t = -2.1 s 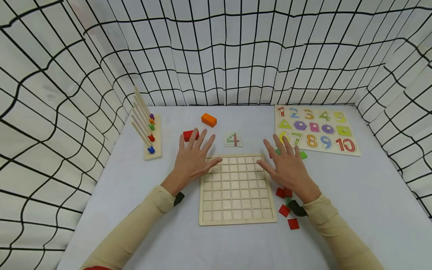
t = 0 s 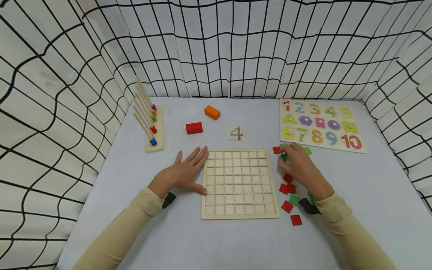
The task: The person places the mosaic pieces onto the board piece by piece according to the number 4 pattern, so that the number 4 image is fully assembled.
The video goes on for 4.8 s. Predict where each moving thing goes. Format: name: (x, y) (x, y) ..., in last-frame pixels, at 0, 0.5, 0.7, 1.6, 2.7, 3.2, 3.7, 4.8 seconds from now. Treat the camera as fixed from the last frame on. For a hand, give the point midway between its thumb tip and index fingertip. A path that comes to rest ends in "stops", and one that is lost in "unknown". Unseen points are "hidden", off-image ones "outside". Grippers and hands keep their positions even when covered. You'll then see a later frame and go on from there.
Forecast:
green square mosaic tile: (284, 157) (268, 158) (260, 157) (245, 155) stops
right hand: (273, 157) (256, 156) (248, 157) (234, 159) (250, 153) (266, 152) (275, 154) (270, 154)

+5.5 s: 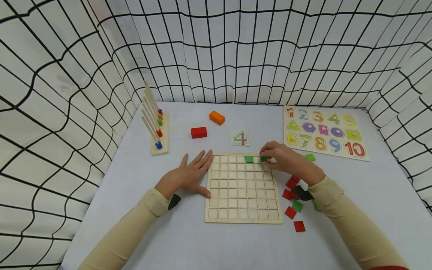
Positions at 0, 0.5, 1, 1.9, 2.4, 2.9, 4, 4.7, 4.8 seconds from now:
green square mosaic tile: (265, 159) (247, 161) (240, 167) stops
right hand: (254, 161) (237, 164) (232, 170) (244, 168) (263, 170) (276, 184) (288, 205) (301, 161) (301, 161)

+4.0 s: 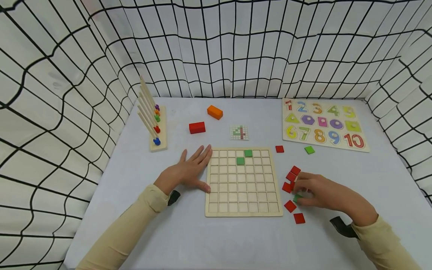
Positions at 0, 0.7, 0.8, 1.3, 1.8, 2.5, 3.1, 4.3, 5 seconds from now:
lime green square mosaic tile: (309, 150) (309, 151) (310, 150) (310, 151) (298, 152) (274, 156) (248, 163) (232, 169) (232, 169)
right hand: (286, 199) (300, 155) (300, 155) (299, 155) (288, 155) (264, 158) (240, 166) (228, 173) (253, 170)

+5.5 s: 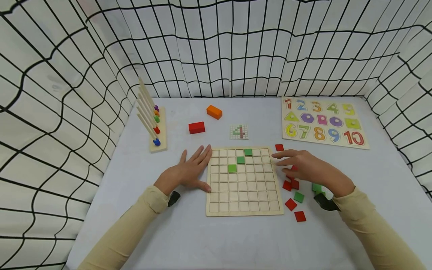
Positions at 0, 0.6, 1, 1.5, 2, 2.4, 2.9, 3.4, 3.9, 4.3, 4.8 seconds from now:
lime green square mosaic tile: (319, 180) (319, 180) (320, 178) (314, 175) (298, 173) (279, 172) (259, 173) (238, 173) (225, 178) stops
right hand: (270, 170) (302, 179) (308, 183) (303, 180) (289, 179) (273, 177) (250, 176) (231, 176) (219, 179) stops

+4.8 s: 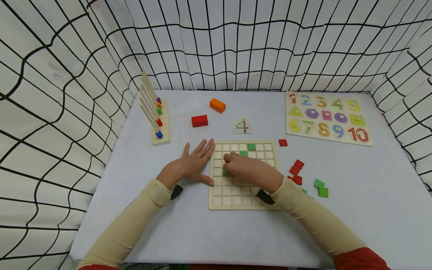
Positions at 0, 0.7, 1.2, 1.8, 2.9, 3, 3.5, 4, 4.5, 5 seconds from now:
green square mosaic tile: (319, 184) (319, 184) (319, 184) hidden (318, 183) (315, 182) (299, 181) (278, 180) (252, 179) (231, 179)
right hand: (221, 175) (243, 175) (268, 173) (297, 184) (304, 188) (302, 188) (287, 186) (269, 184) (243, 183) (221, 181)

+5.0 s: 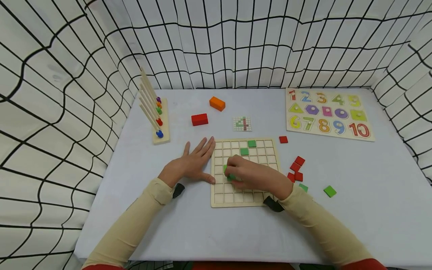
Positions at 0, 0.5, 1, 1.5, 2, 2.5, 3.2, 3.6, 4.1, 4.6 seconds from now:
lime green square mosaic tile: (330, 191) (330, 191) (330, 191) (330, 191) hidden hidden (333, 191) (323, 193) (308, 186) (289, 182)
right hand: (221, 179) (220, 183) (229, 185) (245, 182) (263, 185) (283, 191) (314, 195) (309, 196) (295, 190) (277, 186)

